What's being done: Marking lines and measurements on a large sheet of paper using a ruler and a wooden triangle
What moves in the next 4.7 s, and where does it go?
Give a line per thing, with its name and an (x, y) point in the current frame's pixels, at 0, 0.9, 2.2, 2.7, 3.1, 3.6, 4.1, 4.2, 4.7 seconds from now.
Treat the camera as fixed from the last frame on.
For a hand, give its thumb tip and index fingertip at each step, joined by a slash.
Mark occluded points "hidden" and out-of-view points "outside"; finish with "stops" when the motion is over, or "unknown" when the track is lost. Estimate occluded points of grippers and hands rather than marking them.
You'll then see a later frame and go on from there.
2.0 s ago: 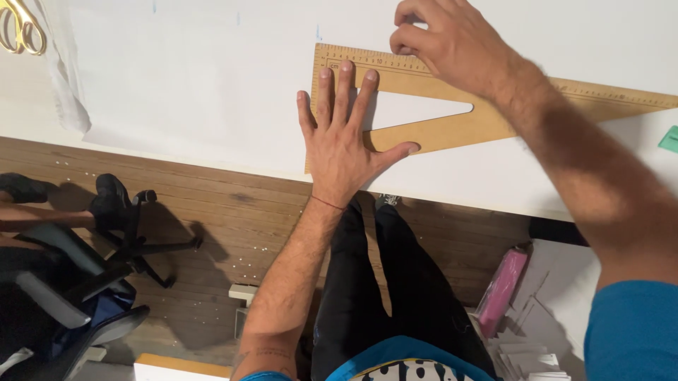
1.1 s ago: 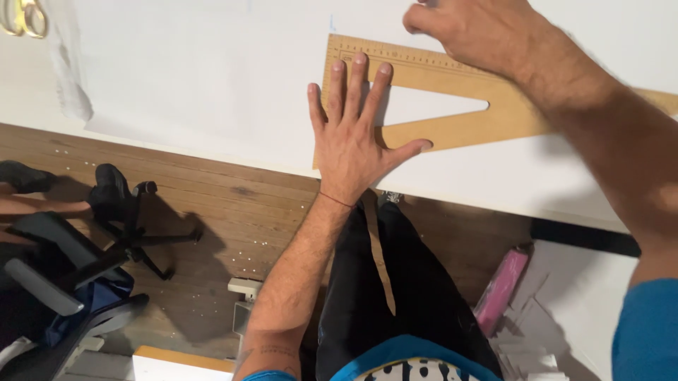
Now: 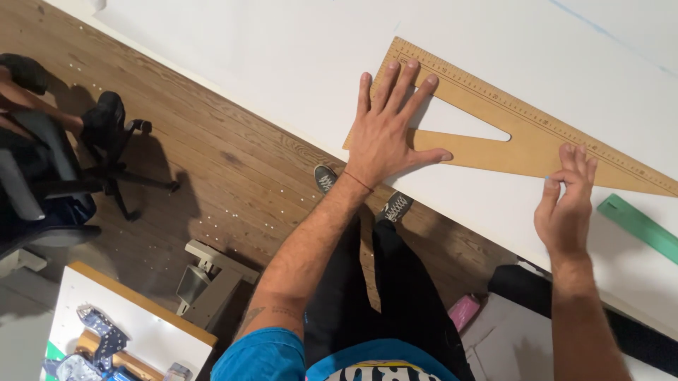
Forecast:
wooden triangle ruler: (521, 142) (522, 141) (520, 137) (549, 159) (576, 171) stops
left hand: (452, 157)/(432, 75) (455, 154)/(434, 72) (451, 155)/(429, 73) (479, 172)/(463, 90) (504, 189)/(489, 108) stops
right hand: (554, 179)/(551, 180) (487, 58)/(489, 61) (466, 58)/(463, 53) (573, 181)/(565, 179) (594, 198)/(588, 195) (600, 195)/(594, 193) (602, 197)/(594, 195) (605, 196)/(598, 193) (540, 98)/(527, 88)

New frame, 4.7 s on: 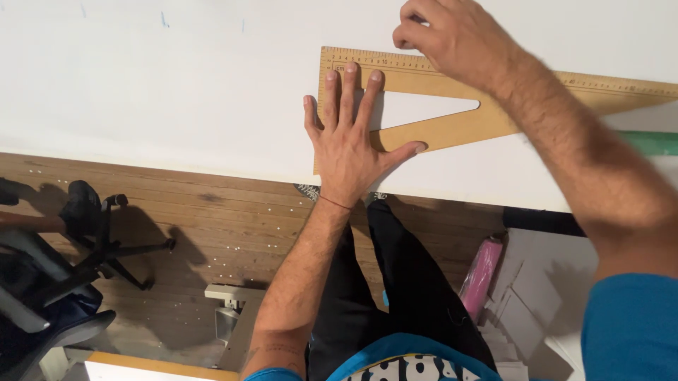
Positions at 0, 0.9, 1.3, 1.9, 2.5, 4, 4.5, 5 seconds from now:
wooden triangle ruler: (489, 110) (485, 109) (491, 109) (524, 113) (569, 113) (563, 115) (559, 112) (588, 112)
green plastic ruler: (651, 143) (651, 143) (651, 143) outside outside stops
left hand: (426, 146)/(374, 73) (422, 147)/(370, 75) (425, 147)/(373, 72) (453, 153)/(407, 77) (497, 152)/(455, 82) (492, 151)/(445, 81) (490, 151)/(443, 81) (514, 156)/(465, 81)
right hand: (429, 41)/(408, 37) (415, 34)/(402, 37) unknown

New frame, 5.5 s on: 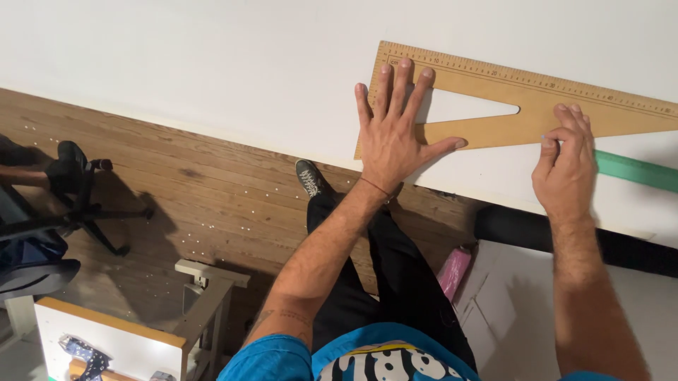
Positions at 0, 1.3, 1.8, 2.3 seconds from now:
right hand: (554, 139)/(550, 139) (472, 55)/(451, 48) (468, 40)/(456, 44) unknown

